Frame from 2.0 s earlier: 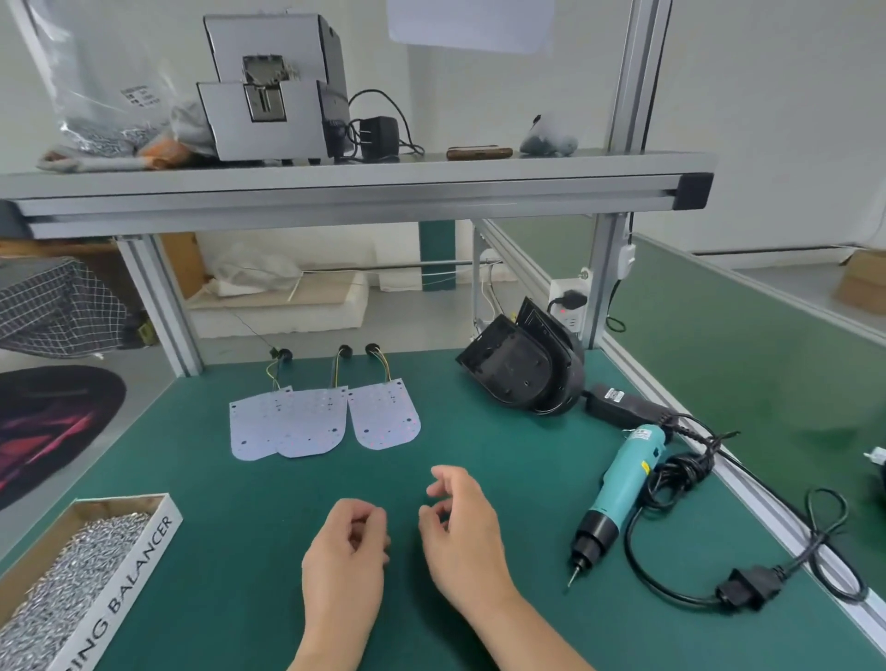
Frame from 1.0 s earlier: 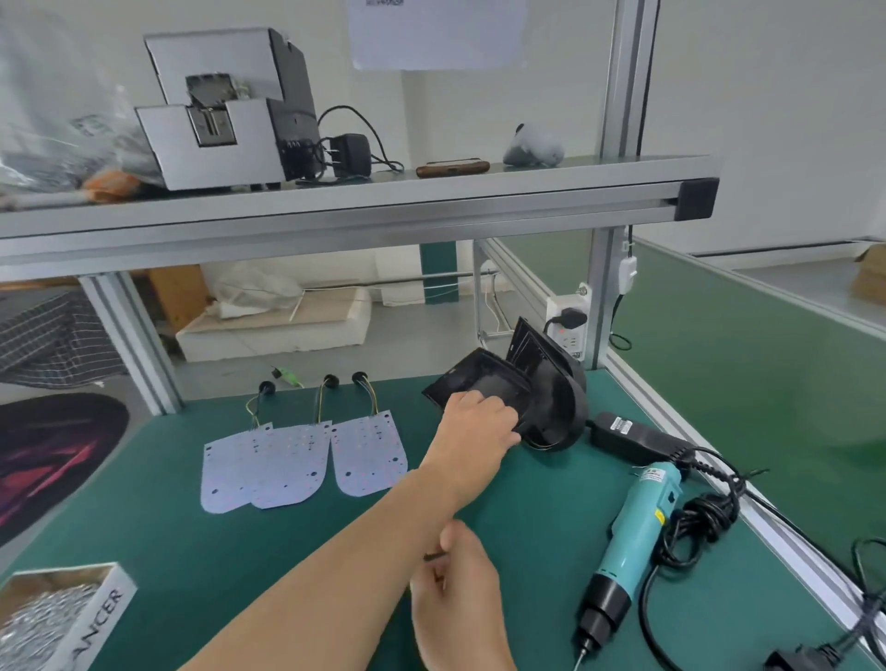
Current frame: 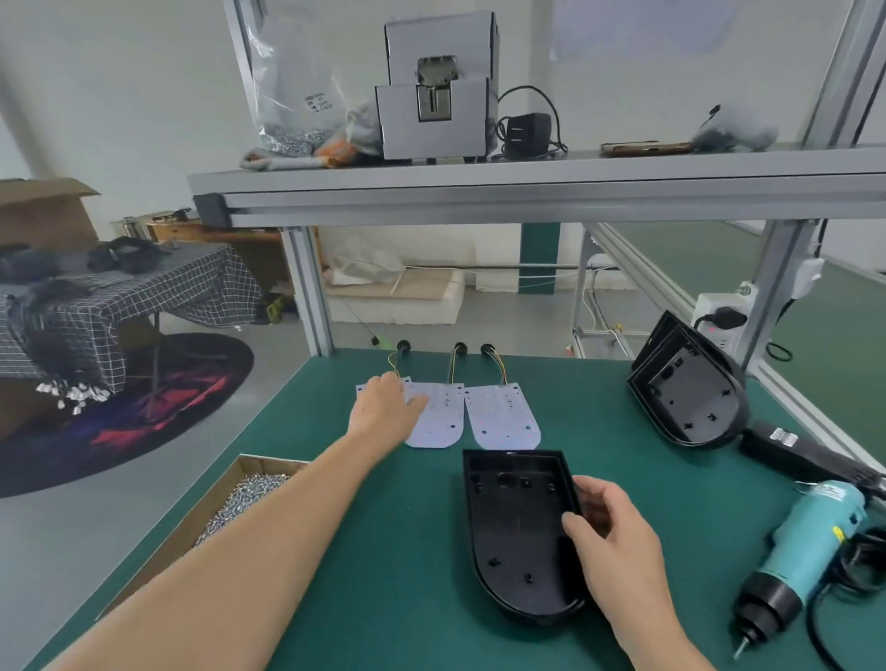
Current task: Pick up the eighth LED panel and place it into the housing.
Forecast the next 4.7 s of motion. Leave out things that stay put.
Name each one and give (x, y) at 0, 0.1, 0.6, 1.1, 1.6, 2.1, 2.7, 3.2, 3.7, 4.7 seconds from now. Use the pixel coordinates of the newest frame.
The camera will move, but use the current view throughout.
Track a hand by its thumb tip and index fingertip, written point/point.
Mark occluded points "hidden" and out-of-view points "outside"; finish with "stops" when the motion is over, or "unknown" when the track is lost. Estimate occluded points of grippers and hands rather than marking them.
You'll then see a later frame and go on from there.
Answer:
black plastic lamp housing: (525, 533) (524, 533) (522, 525) (523, 528) (528, 560) (528, 560) (528, 560) (528, 560) (546, 546) (570, 503)
white LED panel with cable: (436, 415) (436, 415) (436, 408) (418, 390) (259, 466) hidden (357, 371) (461, 493) (494, 525) (488, 485)
left hand: (420, 395)/(399, 394) (430, 386)/(392, 386) (446, 391)/(411, 387) (405, 365)/(414, 356) (236, 330)/(288, 249) unknown
right hand: (566, 521)/(565, 484) (565, 524)/(564, 487) (566, 521)/(560, 485) (565, 518)/(563, 486) (556, 504)/(584, 471) (434, 443)/(456, 361) (583, 301)/(565, 310) (544, 403)/(532, 418) (554, 391)/(534, 405) (646, 316)/(530, 360)

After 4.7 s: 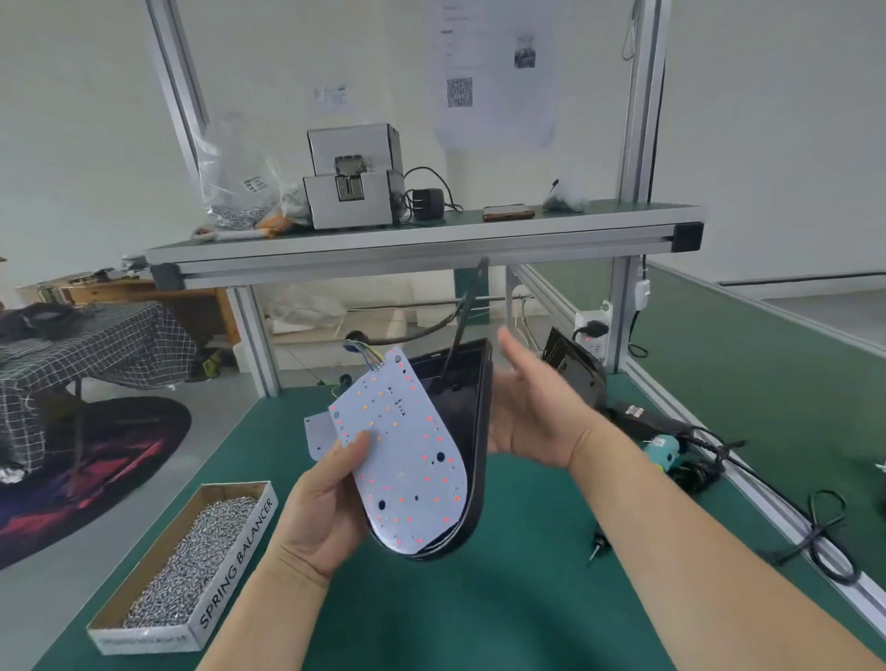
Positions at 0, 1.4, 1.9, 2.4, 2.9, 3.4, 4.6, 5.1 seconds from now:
black plastic lamp housing: (443, 443) (426, 479) (445, 503) (465, 502) (458, 521) (425, 460) (472, 500) (451, 491)
white LED panel with cable: (401, 451) (384, 485) (411, 492) (452, 506) (423, 511) (385, 451) (434, 509) (408, 497)
left hand: (368, 437)/(394, 416) (356, 478)/(375, 453) (380, 493)/(401, 464) (433, 501)/(447, 475) (410, 505)/(423, 482) (357, 453)/(371, 424) (416, 494)/(429, 466) (386, 484)/(402, 455)
right hand: (492, 329)/(428, 367) (417, 378)/(415, 373) (433, 410)/(438, 414) (453, 439)/(473, 430) (511, 483)/(522, 447) (478, 617)/(471, 617) (503, 400)/(455, 421) (524, 565)/(518, 565)

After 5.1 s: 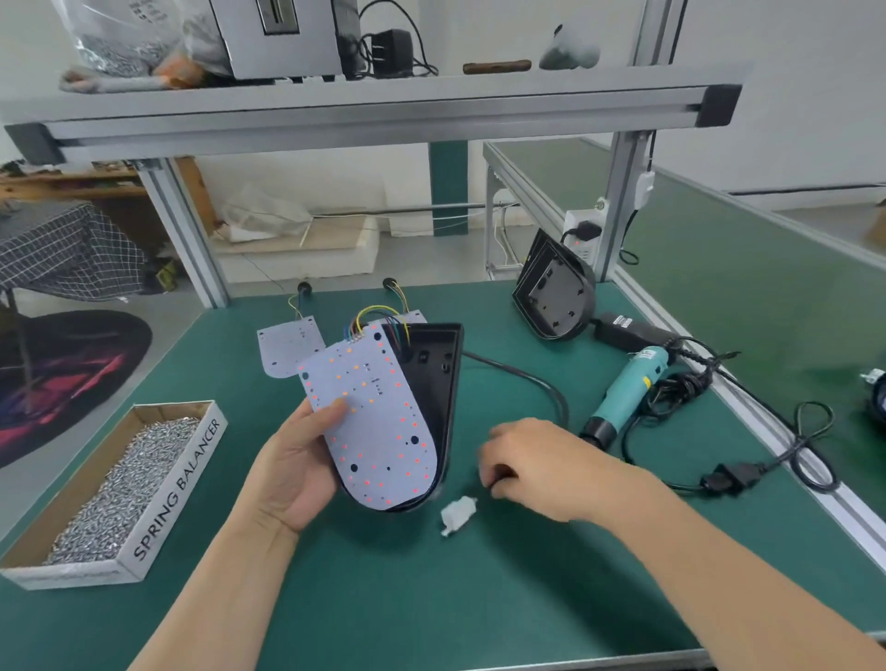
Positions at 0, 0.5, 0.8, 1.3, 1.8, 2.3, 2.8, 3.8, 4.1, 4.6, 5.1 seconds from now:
black plastic lamp housing: (418, 412) (425, 427) (428, 432) (424, 436) (415, 417) (417, 433) (412, 418) (411, 451) (411, 449) (422, 443) (431, 431)
white LED panel with cable: (371, 416) (383, 432) (388, 433) (378, 435) (381, 426) (413, 409) (414, 418) (410, 453) (411, 450) (419, 443) (431, 441)
left hand: (344, 403)/(362, 371) (360, 409)/(375, 379) (364, 407)/(380, 381) (353, 408)/(370, 377) (363, 394)/(379, 375) (377, 369)/(385, 341) (374, 380)/(370, 343) (400, 394)/(381, 361) (405, 389)/(388, 360) (402, 379)/(400, 353) (409, 399)/(412, 381)
right hand: (498, 483)/(492, 483) (456, 388)/(434, 324) (452, 393)/(440, 395) (459, 379)/(452, 384) (495, 334)/(477, 320) (442, 351)/(443, 364) (447, 358)/(484, 325) (450, 400)/(423, 389) (434, 379)/(430, 364) (454, 363)/(446, 366) (435, 404)/(386, 355)

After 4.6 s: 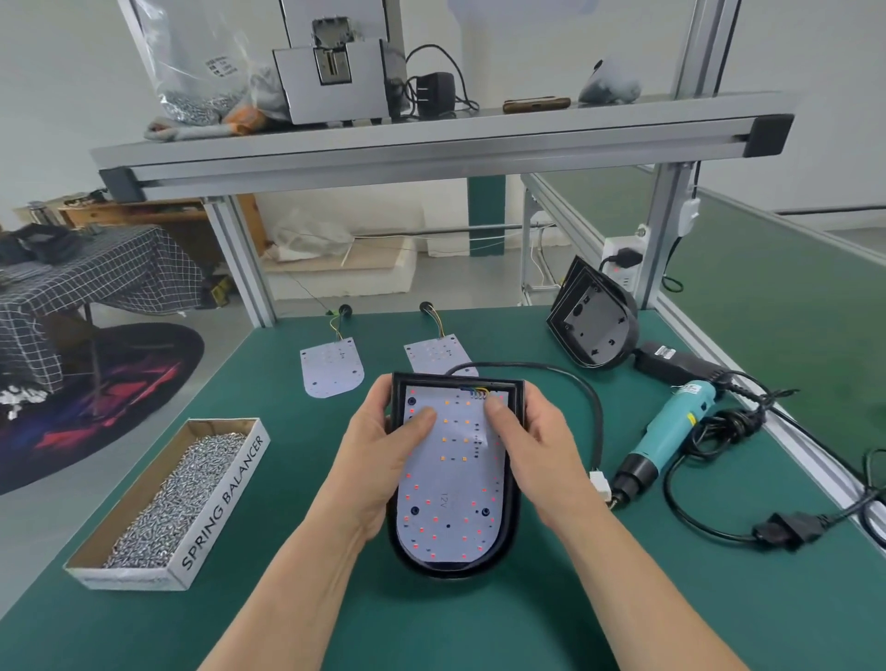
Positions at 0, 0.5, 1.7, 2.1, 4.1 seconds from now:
black plastic lamp housing: (454, 475) (464, 463) (411, 484) (416, 462) hidden
left hand: (437, 410)/(435, 383) (443, 432)/(447, 414) (400, 401)/(388, 423) (397, 431)/(398, 442) unknown
right hand: (488, 395)/(480, 398) (468, 434)/(422, 385) (396, 380)/(409, 392) (424, 352)/(439, 373) (447, 353)/(452, 326)

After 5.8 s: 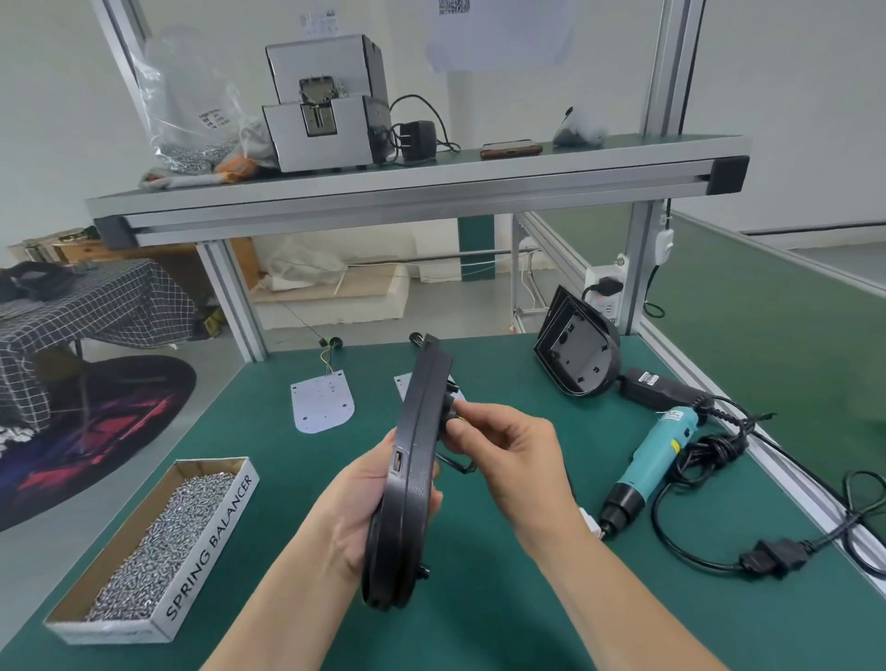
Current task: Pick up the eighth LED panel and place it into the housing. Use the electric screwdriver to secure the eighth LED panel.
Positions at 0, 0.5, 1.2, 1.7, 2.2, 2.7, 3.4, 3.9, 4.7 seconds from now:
black plastic lamp housing: (408, 473) (433, 522) (460, 507) (445, 518) (451, 525) stops
white LED panel with cable: hidden (437, 522) (453, 511) (445, 521) (453, 529) stops
left hand: (417, 440)/(429, 449) (442, 452)/(429, 413) (455, 467)/(452, 428) (423, 463)/(402, 444) (328, 442)/(328, 443) (196, 529)/(204, 526) (195, 514)/(196, 516) (190, 515)/(192, 522) (177, 518)/(182, 529)
right hand: (448, 425)/(443, 405) (477, 374)/(445, 428) (443, 468)/(432, 442) (472, 495)/(476, 474) (484, 507)/(484, 478) stops

